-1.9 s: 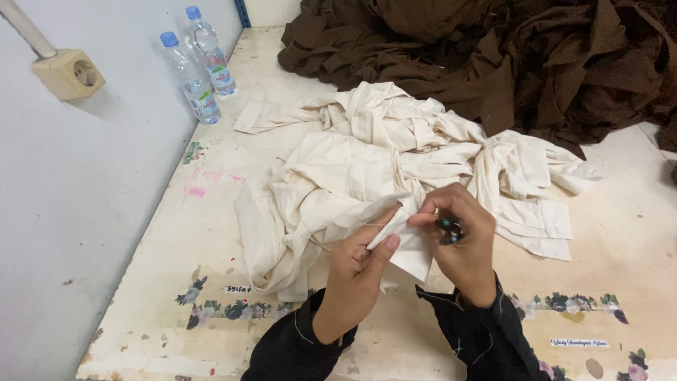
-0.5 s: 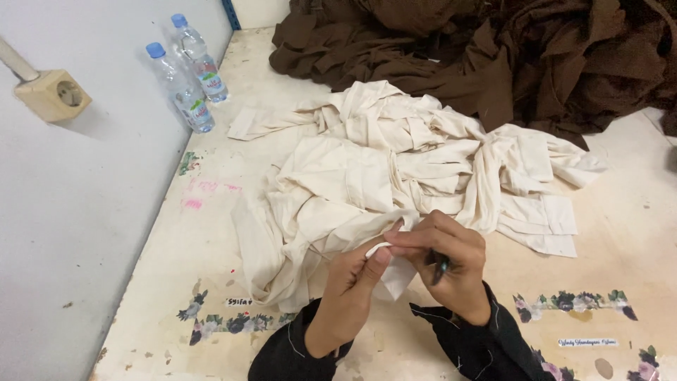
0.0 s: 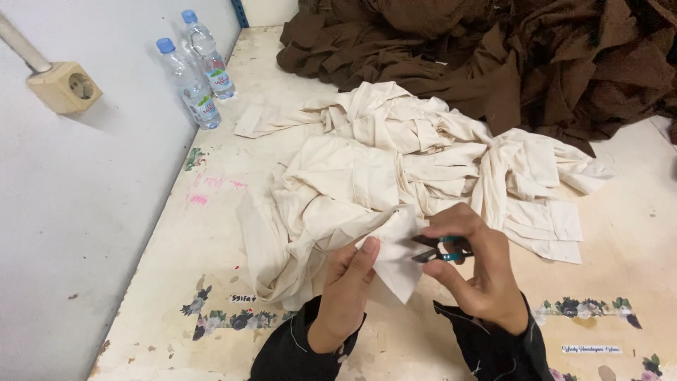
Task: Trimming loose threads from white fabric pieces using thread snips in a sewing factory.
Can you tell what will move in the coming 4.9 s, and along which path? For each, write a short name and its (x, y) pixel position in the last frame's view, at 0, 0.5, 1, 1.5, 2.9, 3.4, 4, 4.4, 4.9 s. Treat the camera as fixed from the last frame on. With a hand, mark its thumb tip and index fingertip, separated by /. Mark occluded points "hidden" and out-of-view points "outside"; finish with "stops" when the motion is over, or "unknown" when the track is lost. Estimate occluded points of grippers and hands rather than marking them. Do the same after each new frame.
black and teal thread snips: (442, 250) (410, 241) (404, 303) (434, 259) (382, 239) (417, 228) (476, 194) (488, 205) (441, 236)
cream white long-sleeved shirt: (333, 210) (330, 209) (318, 203) (302, 196) (314, 185) (327, 201) (338, 207) (325, 211) (328, 221)
left hand: (372, 240)/(387, 264) (374, 243)/(389, 245) (336, 220)/(366, 225) (295, 201)/(324, 170) (347, 202)/(369, 216) (357, 213)/(375, 229) (310, 213)/(314, 185) (396, 256)/(387, 224) (408, 276)/(410, 277)
right hand: (422, 268)/(425, 235) (397, 247)/(408, 232) (391, 285)/(385, 293) (413, 258)/(398, 260) (377, 236)/(361, 200) (389, 209)/(391, 195) (446, 198)/(444, 197) (442, 204)/(438, 185) (405, 241)/(404, 233)

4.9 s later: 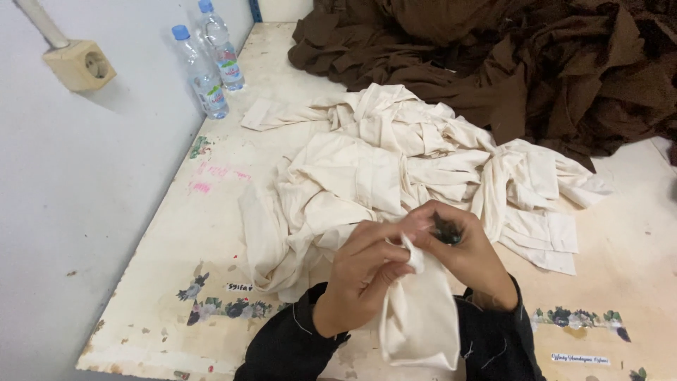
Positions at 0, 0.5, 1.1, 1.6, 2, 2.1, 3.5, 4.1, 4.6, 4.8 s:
black and teal thread snips: (445, 230) (460, 272) (450, 283) (464, 248) (439, 259) (439, 259) (515, 283) (495, 214) (491, 201) (481, 204)
cream white long-sleeved shirt: (336, 206) (348, 204) (345, 201) (354, 200) (356, 198) (355, 198) (331, 206) (338, 202) stops
left hand: (413, 263)/(414, 265) (419, 262)/(413, 261) (406, 251)/(414, 247) (390, 246)/(404, 257) (395, 250)/(404, 264) (396, 252)/(404, 265) (338, 217)/(354, 217) (391, 233)/(376, 217) (387, 237)/(394, 198) (389, 262)/(380, 198)
right hand: (409, 232)/(409, 225) (429, 242)/(424, 255) (418, 243)/(414, 249) (446, 270)/(449, 223) (425, 264)/(425, 242) (425, 263)/(424, 244) (462, 288)/(455, 298) (471, 203)/(462, 202) (468, 185)/(463, 172) (445, 194)/(457, 162)

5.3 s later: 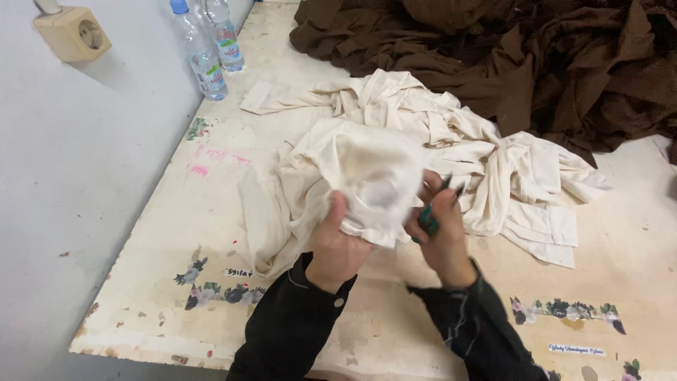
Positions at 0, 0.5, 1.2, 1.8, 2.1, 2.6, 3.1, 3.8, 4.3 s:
black and teal thread snips: (436, 207) (500, 183) (461, 246) (467, 235) (477, 225) (454, 235) (437, 240) (445, 239) (481, 230)
cream white long-sleeved shirt: (338, 190) (342, 184) (342, 188) (347, 187) (349, 189) (343, 189) (347, 193) stops
left hand: (341, 193)/(374, 182) (386, 213)/(392, 203) (413, 235)/(389, 170) (417, 228)/(413, 229) (427, 244)/(431, 247) (403, 228)/(416, 227) (410, 232)/(427, 233) (401, 230)/(417, 229) (418, 235)/(423, 242)
right hand: (451, 190)/(409, 190) (463, 176)/(460, 165) (420, 217)/(418, 213) (425, 220)/(430, 228) (465, 226)/(445, 248) (435, 243)/(449, 216) (427, 247)/(438, 230) (433, 239)/(444, 226) (450, 226)/(466, 193)

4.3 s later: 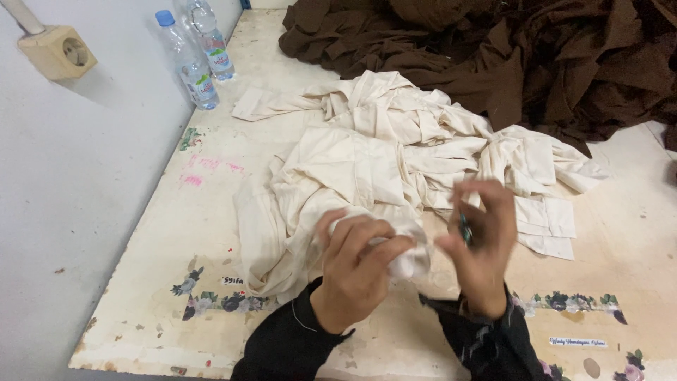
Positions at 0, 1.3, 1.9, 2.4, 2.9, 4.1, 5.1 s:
black and teal thread snips: (465, 229) (504, 201) (463, 214) (443, 240) (473, 236) (411, 271) (411, 281)
cream white long-sleeved shirt: (333, 196) (329, 199) (334, 195) (327, 197) (328, 197) (329, 204) (328, 211)
left hand: (402, 236)/(407, 243) (349, 200)/(333, 156) (408, 228)/(401, 211) (385, 217)/(395, 185) (376, 225)/(371, 224) (390, 269)/(374, 246) (383, 272)/(370, 243)
right hand: (434, 226)/(449, 191) (453, 192)/(474, 164) (419, 211)/(421, 190) (397, 250)/(389, 210) (424, 249)/(425, 241) (388, 263)/(390, 258) (393, 267)/(394, 270)

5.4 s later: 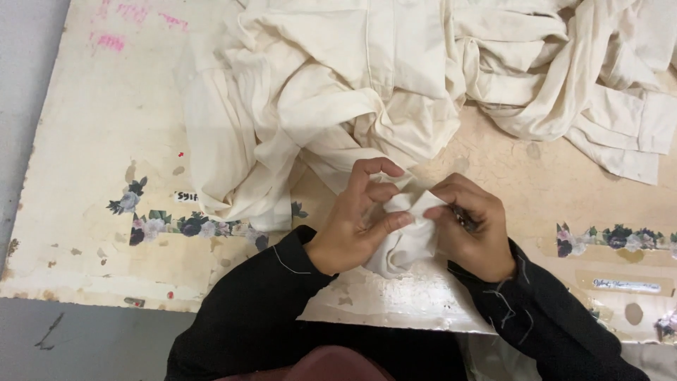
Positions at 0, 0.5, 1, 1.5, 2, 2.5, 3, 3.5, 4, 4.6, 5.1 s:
black and teal thread snips: (463, 217) (493, 191) (503, 189) (666, 175) (492, 193) outside (665, 136) outside (669, 93) (545, 112) (601, 128)
cream white long-sleeved shirt: (323, 104) (327, 101) (329, 97) (345, 91) (372, 97) (390, 110) (381, 107) (389, 117) (397, 89) (381, 109) (372, 120)
left hand: (412, 218)/(405, 174) (429, 243)/(415, 213) (421, 236)/(408, 226) (274, 160)/(282, 129) (276, 174)/(242, 123) (124, 171)/(145, 160) (139, 206)/(164, 131) outside/(31, 129) outside/(11, 121) (253, 102)/(242, 86) (224, 172)/(236, 169)
right hand: (427, 206)/(424, 213) (457, 193)/(447, 199) (467, 193)/(452, 173) (626, 145)/(667, 119) (453, 211)/(455, 176) (662, 109)/outside (638, 106)/(649, 106) outside outside (514, 109)/(521, 96) (507, 144)/(558, 105)

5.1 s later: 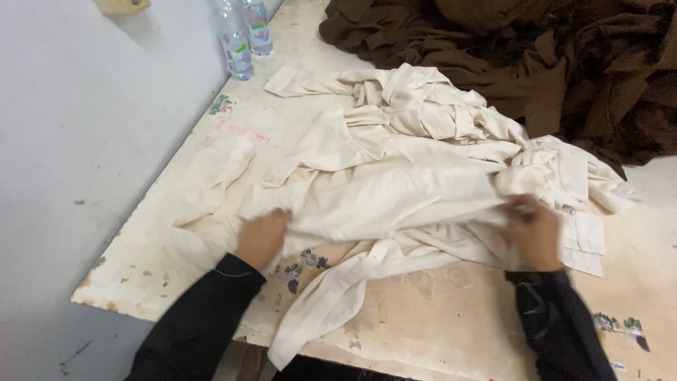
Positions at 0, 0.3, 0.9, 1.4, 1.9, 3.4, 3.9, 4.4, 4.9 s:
black and teal thread snips: (525, 216) (510, 213) (480, 207) (538, 221) (527, 230) (452, 251) (453, 247) (447, 246) (457, 291)
cream white long-sleeved shirt: (386, 201) (398, 173) (393, 209) (401, 202) (393, 219) (387, 198) (388, 199) (389, 202) (388, 210)
left hand: (279, 227)/(286, 227) (157, 105)/(173, 94) (371, 236)/(383, 218) (408, 190)/(389, 178) (428, 239)/(445, 237) (412, 227)/(379, 182) (417, 233)/(397, 194) (420, 242)/(409, 205) (421, 243)/(430, 232)

